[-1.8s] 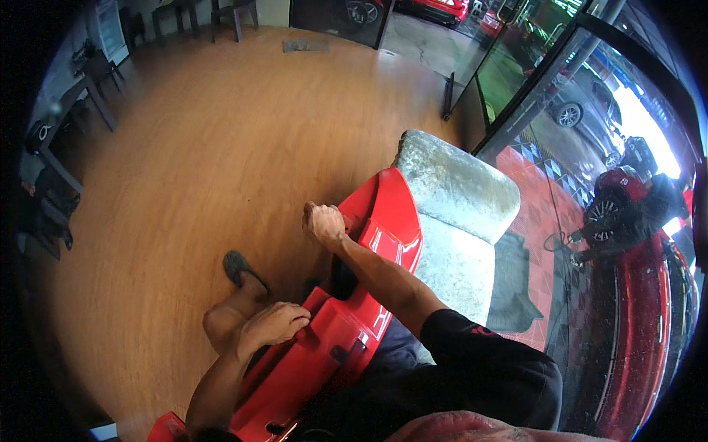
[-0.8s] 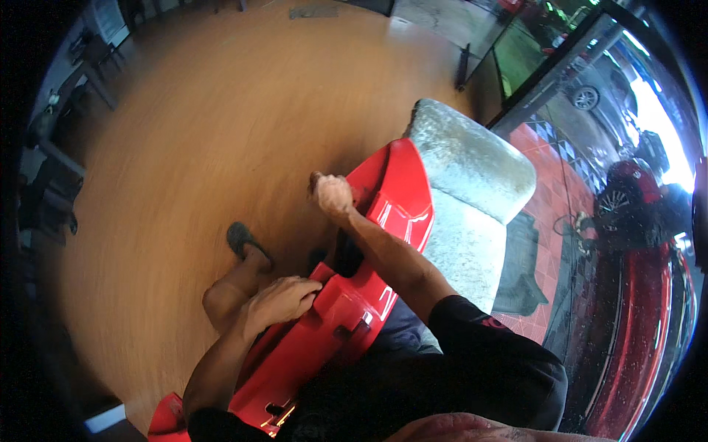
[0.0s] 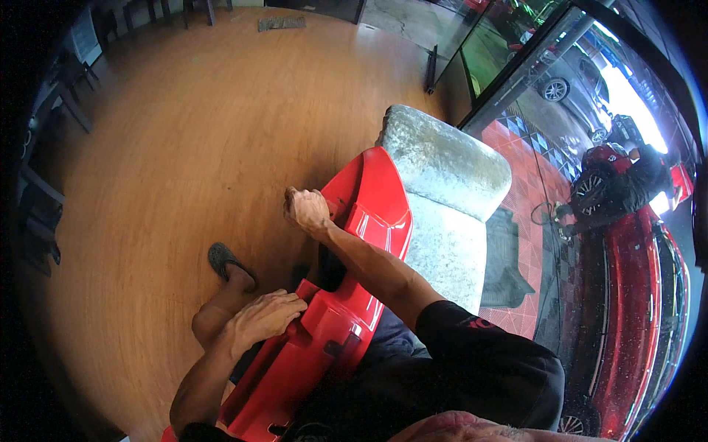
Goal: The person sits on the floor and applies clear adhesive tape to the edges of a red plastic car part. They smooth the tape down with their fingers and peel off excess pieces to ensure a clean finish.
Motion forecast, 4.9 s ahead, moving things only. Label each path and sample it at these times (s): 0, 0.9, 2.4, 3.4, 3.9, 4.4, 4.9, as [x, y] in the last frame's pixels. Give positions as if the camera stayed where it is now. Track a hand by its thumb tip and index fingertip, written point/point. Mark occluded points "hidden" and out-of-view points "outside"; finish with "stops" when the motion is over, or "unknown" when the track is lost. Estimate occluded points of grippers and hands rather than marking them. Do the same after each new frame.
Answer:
red plastic car spoiler: [310, 348] [306, 370] [312, 355] [312, 352] [313, 355] [315, 357] [304, 361]
left hand: [298, 315]/[303, 312] [290, 333]/[279, 322] [321, 313]/[312, 317] [317, 312]/[308, 316] [320, 312]/[310, 318] [329, 308]/[319, 316] [331, 314]/[329, 306]
right hand: [289, 201]/[293, 200] [329, 305]/[323, 301] [354, 310]/[354, 306] [349, 311]/[347, 304] [351, 309]/[348, 305] [364, 305]/[357, 303] [347, 304]/[349, 297]

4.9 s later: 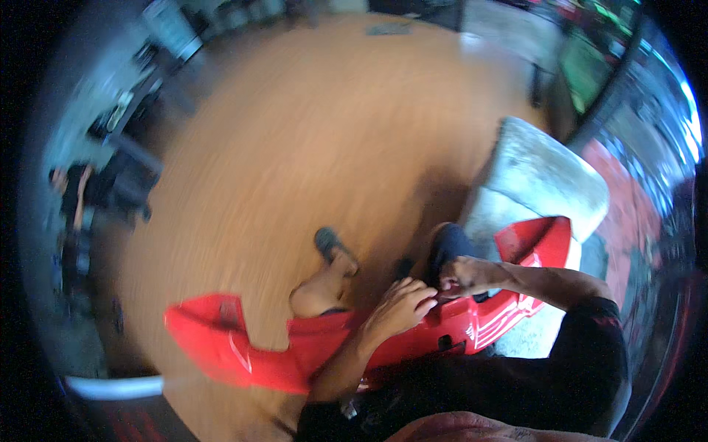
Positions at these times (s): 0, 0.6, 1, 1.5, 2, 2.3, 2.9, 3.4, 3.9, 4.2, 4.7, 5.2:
red plastic car spoiler: [393, 343] [393, 334] [389, 343] [398, 341] [405, 342] [407, 343] [397, 343] [397, 344] [396, 345] [397, 349] stops
left hand: [431, 301]/[431, 294] [428, 298]/[436, 295] [437, 298]/[438, 297] [446, 299]/[439, 299] [436, 302]/[435, 303] [438, 306]/[433, 305] [438, 305]/[441, 302] [441, 307]/[438, 302] [438, 306]/[438, 301] [439, 307]/[452, 292] [438, 315]/[445, 304] [444, 317]/[447, 307]
right hand: [446, 296]/[450, 290] [455, 260]/[457, 267] [453, 251]/[457, 262] [455, 248]/[459, 260] [453, 248]/[460, 261] [454, 248]/[459, 259] [459, 240]/[464, 251] stops

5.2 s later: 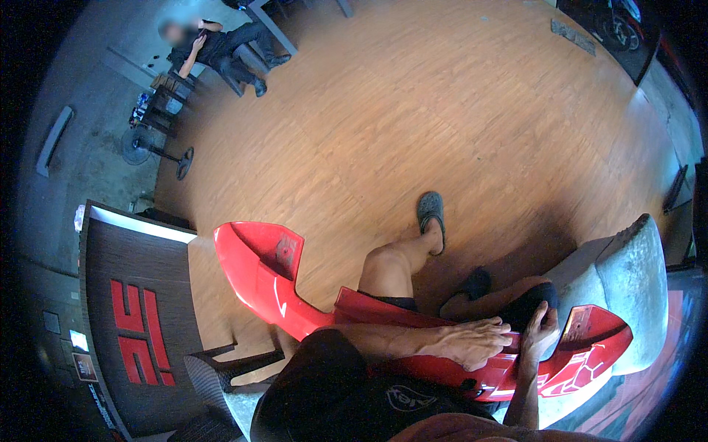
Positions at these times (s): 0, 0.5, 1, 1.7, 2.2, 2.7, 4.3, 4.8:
left hand: [483, 360]/[492, 352] [478, 362]/[484, 356] [479, 347]/[499, 340] [469, 351]/[483, 345] [475, 354]/[482, 348] [487, 352]/[508, 344] [478, 357]/[496, 348] [480, 361]/[489, 351]
right hand: [547, 302]/[542, 317] [543, 307]/[536, 316] [534, 300]/[530, 312] [532, 300]/[528, 311] [537, 300]/[533, 312] [547, 298]/[542, 312] stops

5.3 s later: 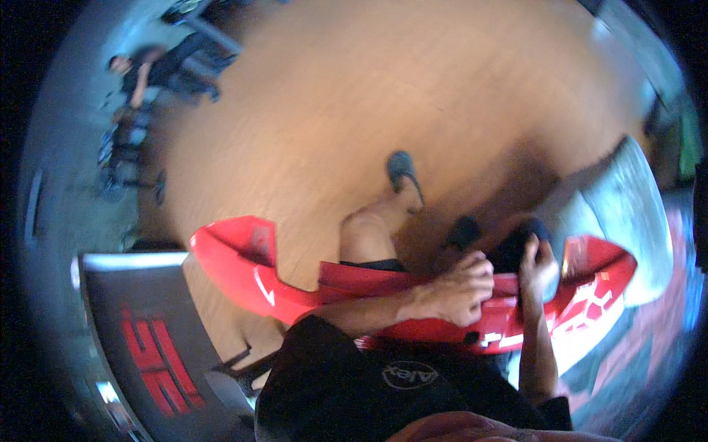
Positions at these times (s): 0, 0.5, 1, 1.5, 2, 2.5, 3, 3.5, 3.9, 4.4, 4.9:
red plastic car spoiler: [420, 320] [431, 323] [424, 316] [426, 317] [424, 317] [433, 326] [433, 317] stops
left hand: [476, 307]/[483, 299] [466, 307]/[481, 296] [472, 312]/[475, 302] [480, 305]/[479, 298] [478, 311]/[486, 297] [468, 315]/[478, 299] [459, 267]/[465, 257] [471, 272]/[476, 263] stops
right hand: [534, 239]/[532, 251] [523, 236]/[521, 251] [530, 237]/[528, 248] [537, 231]/[537, 249] [530, 238]/[528, 243] [526, 239]/[525, 258] [516, 257]/[516, 254] [496, 296]/[491, 290] stops

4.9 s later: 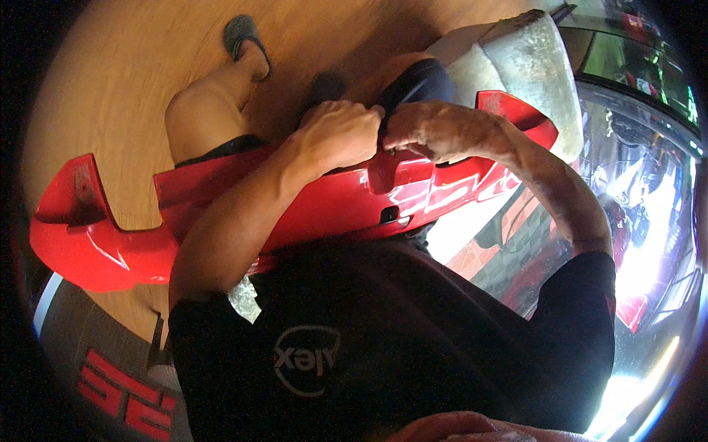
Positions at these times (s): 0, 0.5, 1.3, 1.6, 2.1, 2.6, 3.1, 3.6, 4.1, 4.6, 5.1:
red plastic car spoiler: [326, 204] [325, 200] [323, 180] [321, 174] [312, 176] [317, 176] [319, 187] [320, 177] [316, 192] [312, 186] [309, 198]
left hand: [365, 132]/[362, 123] [358, 134]/[356, 130] [352, 128]/[348, 122] [355, 126]/[346, 120] [343, 121]/[332, 120] [349, 116]/[333, 116] [351, 128]/[340, 125] [361, 115]/[355, 109] [369, 136]/[369, 125] [365, 134]/[366, 123] [364, 136]/[358, 136]
right hand: [401, 154]/[389, 151] [387, 157]/[381, 149] [377, 138]/[371, 135] [370, 132]/[365, 130] [370, 132]/[363, 128] [371, 139]/[371, 136] [368, 141]/[365, 137] [382, 137]/[382, 135] [396, 147]/[371, 149] [398, 148]/[378, 146] [388, 156]/[377, 152]

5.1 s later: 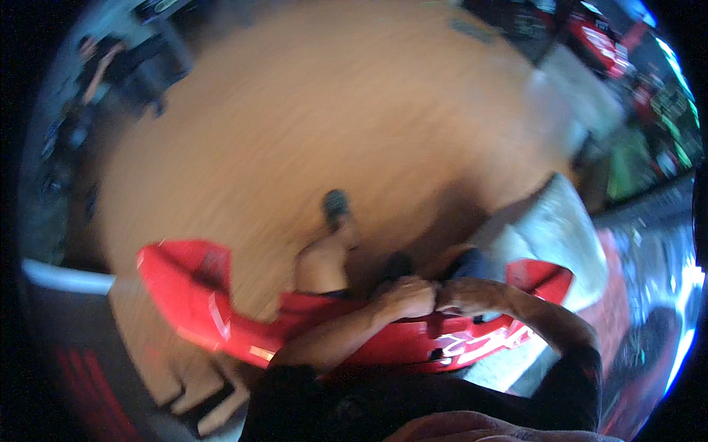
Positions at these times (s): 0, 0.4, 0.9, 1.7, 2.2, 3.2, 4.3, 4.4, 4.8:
left hand: [428, 301]/[424, 301] [437, 299]/[435, 291] [434, 298]/[435, 290] [433, 281]/[426, 276] [446, 312]/[426, 306] [433, 286]/[429, 287] [435, 305]/[433, 303] stops
right hand: [443, 315]/[436, 312] [450, 309]/[437, 307] [452, 303]/[440, 302] [446, 292]/[442, 291] [575, 312]/[562, 315] [490, 281]/[485, 270] stops

